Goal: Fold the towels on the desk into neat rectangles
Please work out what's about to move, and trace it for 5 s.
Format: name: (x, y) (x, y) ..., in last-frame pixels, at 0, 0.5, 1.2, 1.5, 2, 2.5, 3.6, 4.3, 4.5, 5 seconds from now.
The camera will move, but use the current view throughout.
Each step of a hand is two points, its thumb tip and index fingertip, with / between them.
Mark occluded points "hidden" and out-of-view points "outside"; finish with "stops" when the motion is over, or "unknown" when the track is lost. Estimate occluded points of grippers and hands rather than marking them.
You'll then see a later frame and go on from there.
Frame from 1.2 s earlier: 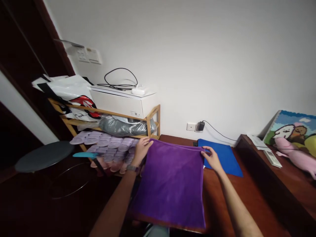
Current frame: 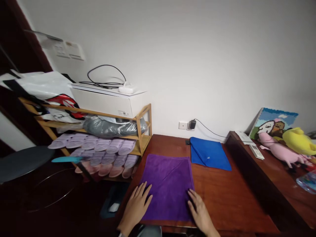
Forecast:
left hand: (150, 194)/(152, 184) (153, 183)/(155, 173) (164, 173)/(166, 165) (155, 166)/(156, 160) (157, 161)/(158, 155) (161, 168)/(161, 159) (160, 164)/(159, 156) (157, 168)/(157, 160) (163, 174)/(165, 166) (158, 184)/(158, 174)
right hand: (191, 199)/(189, 189) (201, 152)/(201, 152) (181, 176)/(181, 168) (181, 173)/(182, 165) (179, 166)/(181, 160) (171, 172)/(173, 164) (176, 165)/(177, 158) (184, 164)/(186, 158) (179, 168)/(181, 160) (179, 182)/(182, 173)

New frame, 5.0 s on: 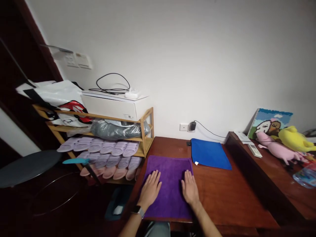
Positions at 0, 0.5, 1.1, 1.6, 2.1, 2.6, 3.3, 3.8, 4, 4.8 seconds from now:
left hand: (161, 182)/(162, 173) (154, 188)/(154, 178) (150, 192)/(151, 182) (153, 195)/(155, 183) (150, 194)/(152, 183) (154, 188)/(156, 178) (165, 167)/(163, 160) (161, 169)/(159, 161) (160, 166)/(158, 160) (169, 166)/(170, 160)
right hand: (182, 180)/(184, 172) (184, 186)/(187, 177) (188, 190)/(190, 181) (183, 193)/(184, 183) (187, 192)/(189, 182) (183, 187)/(184, 178) (178, 165)/(179, 159) (185, 166)/(187, 160) (187, 167)/(189, 161) (174, 167)/(174, 161)

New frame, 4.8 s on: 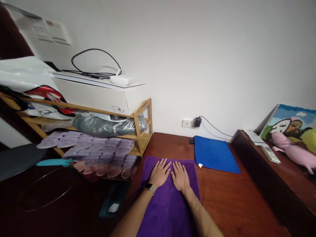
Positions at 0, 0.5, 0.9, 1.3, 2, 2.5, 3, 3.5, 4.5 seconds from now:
left hand: (168, 169)/(170, 161) (161, 168)/(160, 159) (165, 187)/(168, 177) (150, 186)/(150, 175) (168, 168)/(168, 160) (156, 169)/(156, 160) (151, 213)/(152, 196) (147, 215)/(150, 205) (165, 183)/(166, 172)
right hand: (174, 171)/(174, 162) (186, 167)/(189, 160) (171, 190)/(172, 178) (189, 188)/(192, 177) (175, 168)/(177, 160) (185, 169)/(187, 161) (190, 219)/(190, 201) (195, 210)/(193, 194) (187, 198)/(187, 195)

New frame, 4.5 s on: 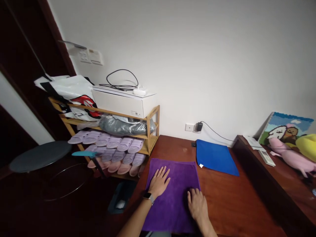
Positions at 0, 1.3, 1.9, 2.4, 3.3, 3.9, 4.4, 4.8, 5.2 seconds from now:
left hand: (169, 178)/(170, 169) (170, 168)/(169, 160) (173, 169)/(176, 163) (172, 176)/(175, 168) (169, 194)/(171, 183) (162, 172)/(162, 164) (162, 159)/(161, 153) (171, 166)/(172, 159) (164, 164)/(163, 157)
right hand: (188, 191)/(188, 190) (182, 169)/(182, 162) (179, 169)/(180, 163) (181, 177)/(181, 169) (176, 195)/(178, 183) (175, 195)/(176, 184) (175, 196)/(176, 184) (180, 168)/(180, 162) (187, 166)/(190, 160)

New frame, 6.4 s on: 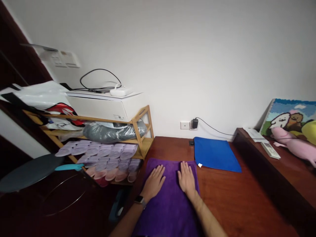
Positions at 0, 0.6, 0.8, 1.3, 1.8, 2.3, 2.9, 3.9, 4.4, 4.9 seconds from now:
left hand: (163, 177)/(165, 168) (158, 182)/(158, 171) (159, 181)/(160, 170) (169, 193)/(172, 182) (149, 192)/(150, 181) (167, 206)/(169, 192) (155, 203)/(154, 189) (158, 204)/(158, 189) (164, 194)/(164, 180) (163, 185)/(162, 174)
right hand: (179, 172)/(181, 163) (183, 180)/(187, 171) (181, 179)/(185, 170) (172, 191)/(173, 180) (189, 190)/(193, 179) (173, 204)/(175, 190) (189, 199)/(194, 187) (187, 204)/(192, 191) (178, 194)/(183, 181) (181, 186)/(185, 176)

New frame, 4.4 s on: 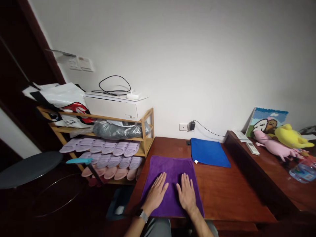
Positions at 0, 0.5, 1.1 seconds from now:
left hand: (165, 185)/(166, 173) (164, 179)/(163, 170) (170, 166)/(170, 159)
right hand: (178, 185)/(182, 175) (180, 179)/(183, 171) (173, 166)/(175, 160)

